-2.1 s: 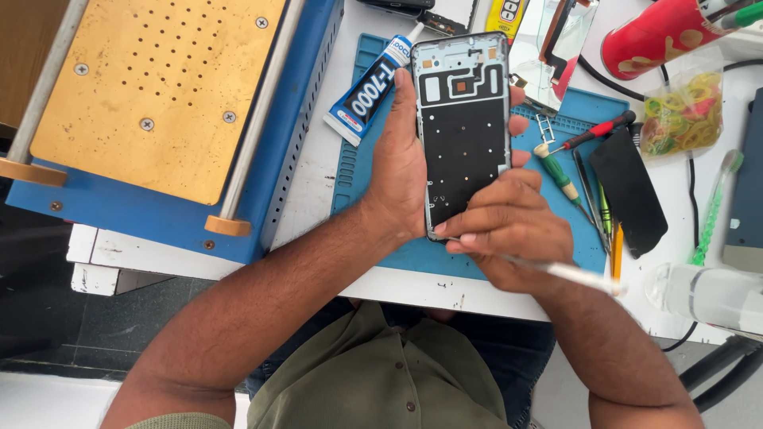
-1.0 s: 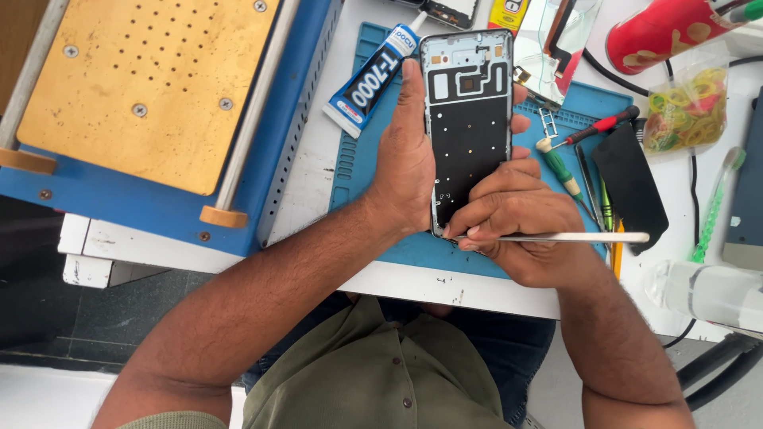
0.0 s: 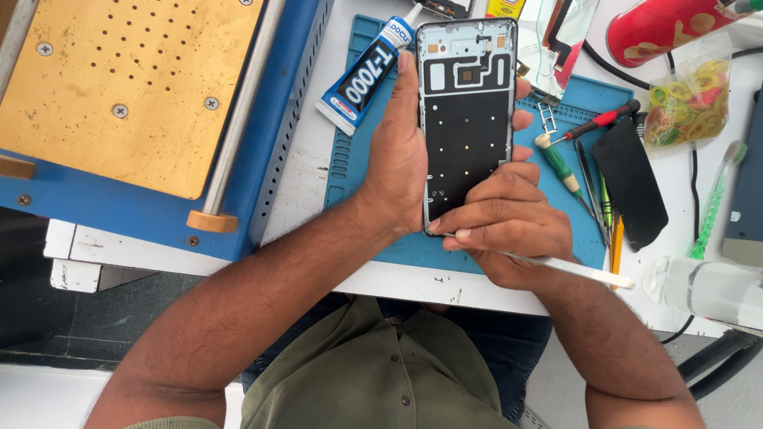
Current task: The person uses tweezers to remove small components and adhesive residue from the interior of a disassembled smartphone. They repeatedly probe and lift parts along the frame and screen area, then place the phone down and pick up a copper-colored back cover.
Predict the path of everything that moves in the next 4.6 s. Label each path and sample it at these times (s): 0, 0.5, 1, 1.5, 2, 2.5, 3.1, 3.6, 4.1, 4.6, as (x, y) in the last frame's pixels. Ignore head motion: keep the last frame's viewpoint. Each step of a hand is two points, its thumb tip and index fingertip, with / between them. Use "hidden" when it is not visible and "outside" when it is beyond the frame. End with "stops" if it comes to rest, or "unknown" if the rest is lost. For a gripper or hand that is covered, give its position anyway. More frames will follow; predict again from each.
disassembled smartphone frame: (467, 125) (468, 123) (414, 89) (413, 84) (456, 112) (468, 114) (450, 104) (447, 93) (444, 101) (431, 92)
metal tweezers: (542, 261) (557, 246) (472, 244) (450, 215) (604, 161) (597, 214) (597, 156) (494, 142) (478, 149) (535, 126)
left hand: (401, 67)/(500, 73) (399, 68)/(495, 68) (340, 48)/(429, 36) (344, 49)/(428, 30) (386, 41)/(496, 54) (405, 50)/(498, 64) (377, 42)/(482, 48) (382, 57)/(477, 52) (396, 72)/(458, 43) (367, 52)/(451, 34)
right hand: (441, 244)/(462, 243) (453, 246)/(471, 245) (431, 209)/(435, 185) (457, 196)/(445, 186) (584, 139)/(565, 154) (634, 192)/(543, 173) (567, 128)/(538, 142) (477, 141)/(487, 140) (475, 152)/(488, 139) (517, 121)/(513, 135)

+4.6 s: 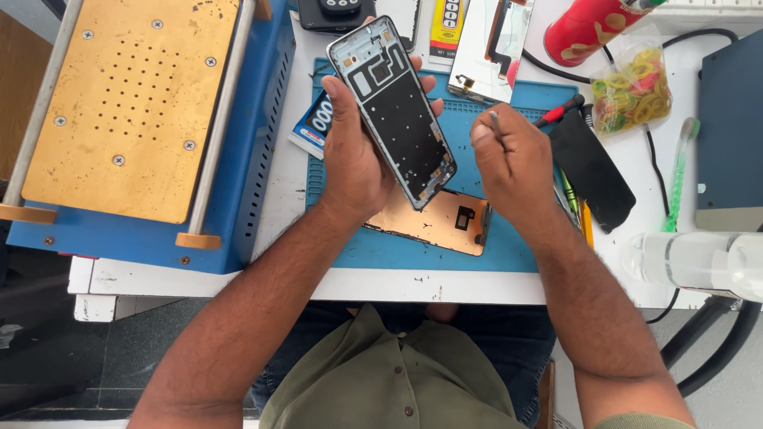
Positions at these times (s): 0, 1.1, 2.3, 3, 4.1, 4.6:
disassembled smartphone frame: (393, 112) (425, 105) (387, 96) (428, 100) (417, 108) (421, 105)
metal tweezers: (497, 129) (447, 152) (485, 147) (456, 160) (476, 134) (486, 133)
left hand: (330, 85)/(405, 60) (383, 111)/(449, 108) (324, 76)/(426, 88) (381, 110)/(448, 85) (371, 110)/(453, 104) (379, 114)/(433, 75)
right hand: (480, 126)/(479, 140) (446, 155)/(459, 147) (468, 141)/(471, 147) (449, 159)/(453, 141) (460, 142)/(463, 141) (462, 145)/(464, 138)

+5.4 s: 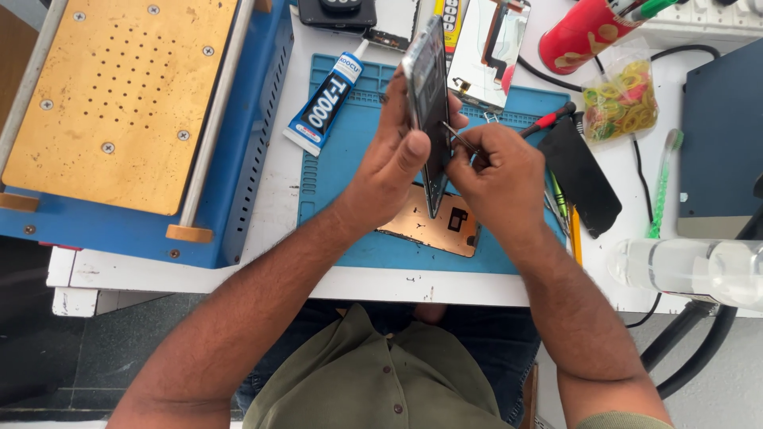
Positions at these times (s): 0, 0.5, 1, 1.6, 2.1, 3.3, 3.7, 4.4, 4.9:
disassembled smartphone frame: (428, 110) (407, 103) (443, 116) (445, 116) (415, 113) (413, 102) (409, 100) (400, 96) (398, 96)
metal tweezers: (461, 141) (484, 133) (466, 149) (471, 143) (485, 144) (523, 131) (510, 135) (462, 158) (459, 165)
left hand: (414, 139)/(431, 73) (369, 99)/(433, 94) (439, 154)/(427, 61) (437, 149)/(426, 60) (376, 92)/(441, 94) (350, 77)/(438, 72) (347, 75)/(435, 71) (344, 82)/(428, 70) (335, 76)/(428, 73)
right hand: (454, 149)/(460, 146) (463, 144)/(465, 143) (446, 152)/(469, 157) (447, 154)/(474, 163) (466, 155)/(474, 154) (500, 138)/(498, 150) (487, 141)/(479, 145) (446, 183)/(451, 166) (439, 192)/(452, 168)

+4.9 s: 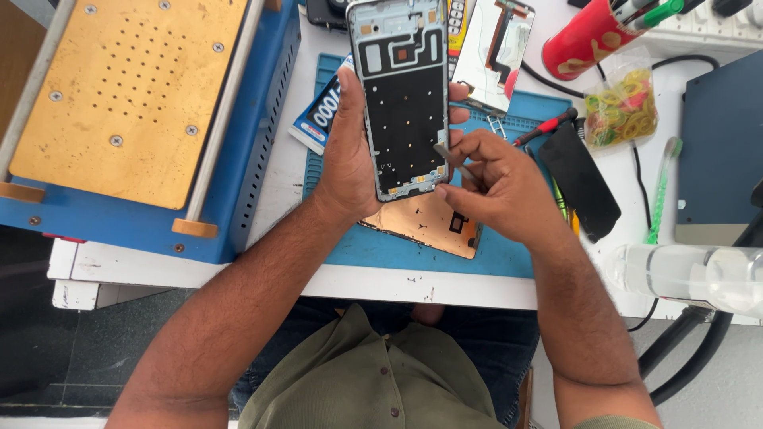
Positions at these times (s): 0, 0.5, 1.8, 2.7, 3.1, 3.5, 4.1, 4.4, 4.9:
disassembled smartphone frame: (403, 98) (402, 103) (411, 109) (415, 113) (420, 121) (423, 121) (417, 127) (420, 120) (386, 92)
metal tweezers: (460, 168) (439, 168) (564, 163) (532, 161) (537, 173) (544, 172) (537, 179) (548, 145) (462, 133)
left hand: (340, 76)/(432, 76) (350, 90)/(430, 82) (346, 76)/(441, 82) (356, 83)/(440, 87) (362, 92)/(446, 100) (365, 91)/(450, 100) (363, 100)/(445, 102) (368, 94)/(450, 101) (350, 114)/(410, 76)
right hand: (441, 194)/(454, 170) (412, 198)/(438, 156) (596, 127)/(536, 159) (492, 172)/(486, 171) (510, 189)/(489, 185) (525, 189)/(499, 184) (511, 192)/(486, 192) (558, 156)/(508, 177) (433, 161)/(425, 154)

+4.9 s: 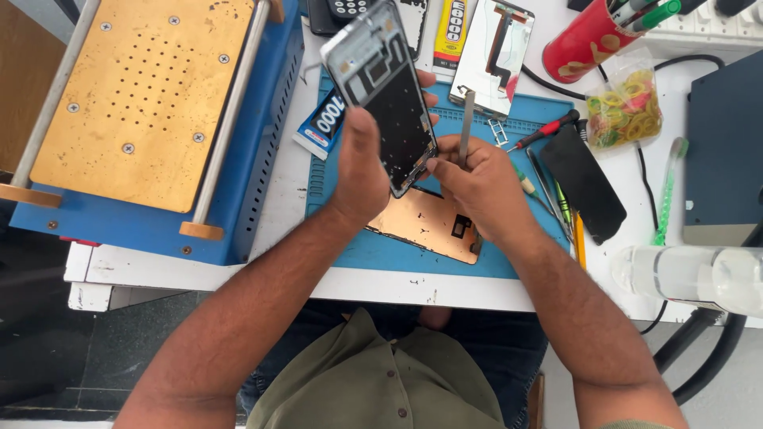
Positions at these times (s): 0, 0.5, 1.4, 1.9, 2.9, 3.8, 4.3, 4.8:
disassembled smartphone frame: (387, 98) (404, 130) (408, 139) (388, 100) (396, 83) (420, 95) (422, 103) (430, 116)
metal tweezers: (465, 137) (492, 133) (498, 129) (500, 119) (528, 149) (477, 188) (467, 221) (471, 224)
left hand: (352, 119)/(411, 82) (451, 166)/(463, 116) (457, 159)/(471, 115) (446, 148)/(459, 92) (343, 84)/(431, 81) (368, 89)/(447, 103) (369, 94)/(451, 113) (374, 110)/(458, 124)
right hand: (436, 165)/(428, 159) (465, 140)/(456, 133) (474, 132)/(462, 123) (478, 130)/(460, 125) (530, 130)/(481, 164) (438, 200)/(440, 186) (416, 220)/(433, 209) (421, 227)/(435, 221)

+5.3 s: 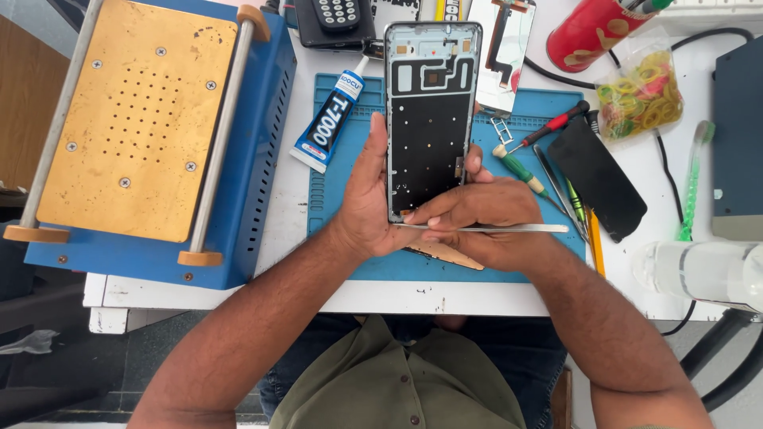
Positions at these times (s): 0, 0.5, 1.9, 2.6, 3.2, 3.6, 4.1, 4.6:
disassembled smartphone frame: (430, 122) (435, 118) (409, 99) (411, 93) (405, 94) (408, 94) (402, 89) (401, 90)
metal tweezers: (482, 229) (484, 234) (450, 254) (455, 249) (444, 248) (431, 254) (431, 256) (439, 274)
left hand: (372, 113)/(465, 121) (374, 114)/(466, 122) (367, 105)/(442, 105) (368, 100)/(445, 102) (365, 101)/(439, 94) (361, 95)/(438, 86) (355, 92)/(435, 79) (351, 91)/(434, 80)
right hand: (430, 237)/(441, 234) (430, 235)/(444, 235) (414, 208)/(413, 188) (417, 204)/(414, 189) (409, 211)/(415, 196) (410, 224)/(404, 213) (406, 231)/(405, 217) (412, 240)/(415, 223)

